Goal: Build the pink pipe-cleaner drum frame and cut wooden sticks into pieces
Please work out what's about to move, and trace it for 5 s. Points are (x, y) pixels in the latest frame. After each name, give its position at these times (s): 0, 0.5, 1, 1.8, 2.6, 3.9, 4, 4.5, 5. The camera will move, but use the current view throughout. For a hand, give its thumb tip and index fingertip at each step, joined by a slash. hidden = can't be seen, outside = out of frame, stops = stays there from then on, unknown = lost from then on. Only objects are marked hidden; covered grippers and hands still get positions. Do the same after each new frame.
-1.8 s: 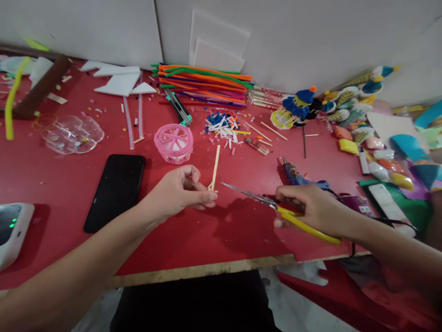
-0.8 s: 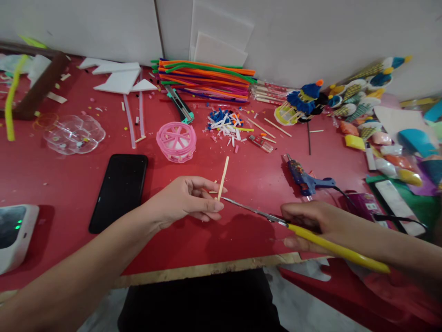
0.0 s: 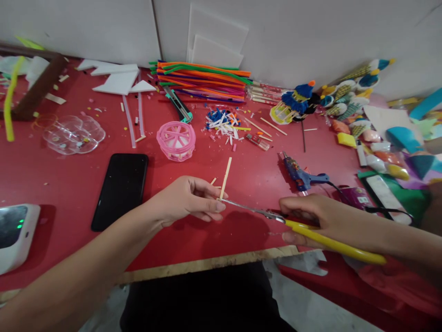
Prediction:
scissors with yellow and red handles: (283, 220) (278, 216) (278, 219) (281, 220) (284, 221) (270, 169) (273, 159) (247, 177) (246, 176)
long wooden stick: (225, 180) (222, 178) (224, 181) (225, 181) (226, 182) (264, 99) (288, 65) (241, 118) (238, 123)
left hand: (229, 211)/(225, 202) (226, 207)/(223, 199) (225, 211)/(224, 203) (226, 212)/(225, 205) (226, 214)/(224, 207) (211, 175)/(199, 172) (210, 179)/(202, 178) (197, 183)/(201, 183) (198, 173)/(202, 174)
right hand: (279, 241)/(296, 228) (275, 239)/(295, 227) (270, 238)/(295, 230) (275, 238)/(295, 231) (279, 239)/(295, 233) (252, 178)/(273, 192) (251, 164)/(268, 183) (231, 179)/(255, 187) (233, 180)/(254, 187)

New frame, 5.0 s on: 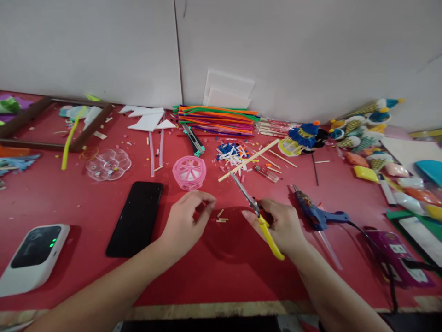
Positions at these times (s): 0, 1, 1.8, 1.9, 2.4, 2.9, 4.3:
scissors with yellow and red handles: (257, 210) (247, 218) (246, 220) (246, 218) (247, 217) stops
long wooden stick: (249, 160) (221, 180) (222, 185) (222, 184) (221, 182) (221, 186) (220, 181)
left hand: (209, 204)/(213, 205) (203, 199)/(203, 198) (202, 200)/(203, 202) (202, 200)/(202, 202) (202, 197)/(204, 197) (198, 199)/(203, 200) (203, 199)/(204, 198)
right hand: (244, 214)/(265, 223) (247, 218)/(251, 220) (254, 218)/(253, 223) (254, 217)/(253, 221) (253, 218)/(252, 220) (251, 217)/(248, 220) (248, 216)/(248, 218)

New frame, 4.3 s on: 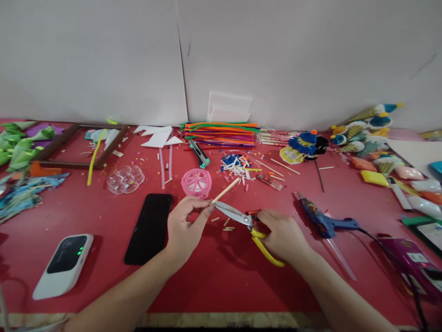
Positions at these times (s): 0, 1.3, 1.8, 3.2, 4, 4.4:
long wooden stick: (225, 191) (226, 193) (227, 193) (230, 196) (233, 199) (242, 208)
left hand: (210, 207)/(211, 207) (210, 208)/(211, 210) (211, 208)/(212, 210) (215, 210)/(213, 211) (215, 213)/(216, 214) (216, 222)/(222, 220)

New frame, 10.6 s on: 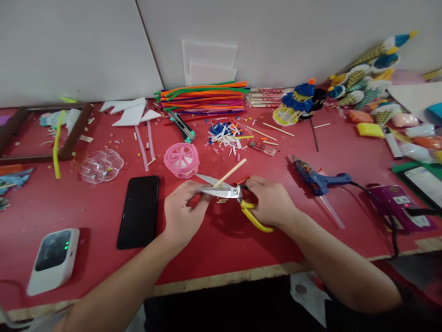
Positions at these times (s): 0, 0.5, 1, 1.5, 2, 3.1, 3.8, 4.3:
long wooden stick: (229, 173) (230, 177) (235, 179) (235, 178) (236, 179) (231, 174) (234, 179) (232, 179)
left hand: (208, 193)/(214, 192) (204, 195)/(213, 195) (206, 198)/(217, 196) (206, 197)/(217, 196) (209, 199)/(220, 199) (207, 194)/(215, 193) (208, 194)/(215, 194) (204, 195)/(211, 195)
right hand: (241, 204)/(242, 193) (242, 202)/(244, 194) (241, 203)/(243, 195) (241, 204)/(242, 194) (243, 204)/(244, 195) (237, 205)/(243, 192) (243, 206)/(247, 196) (230, 204)/(240, 190)

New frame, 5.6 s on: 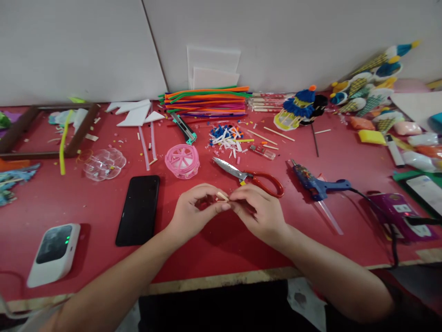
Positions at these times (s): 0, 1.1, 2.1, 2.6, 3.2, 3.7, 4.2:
long wooden stick: (222, 196) hidden (211, 188) (197, 182) (193, 180) (202, 188) (199, 189)
left hand: (230, 206)/(225, 203) (212, 206)/(216, 204) (207, 192)/(212, 197) (196, 179)/(202, 182) (195, 177)/(200, 177) (204, 182)/(202, 173) (198, 179)/(193, 174)
right hand: (232, 201)/(229, 202) (234, 202)/(220, 196) (231, 194)/(220, 193) (228, 198)/(231, 197) (224, 199)/(220, 201) (223, 202)/(221, 203) (219, 202)/(214, 200)

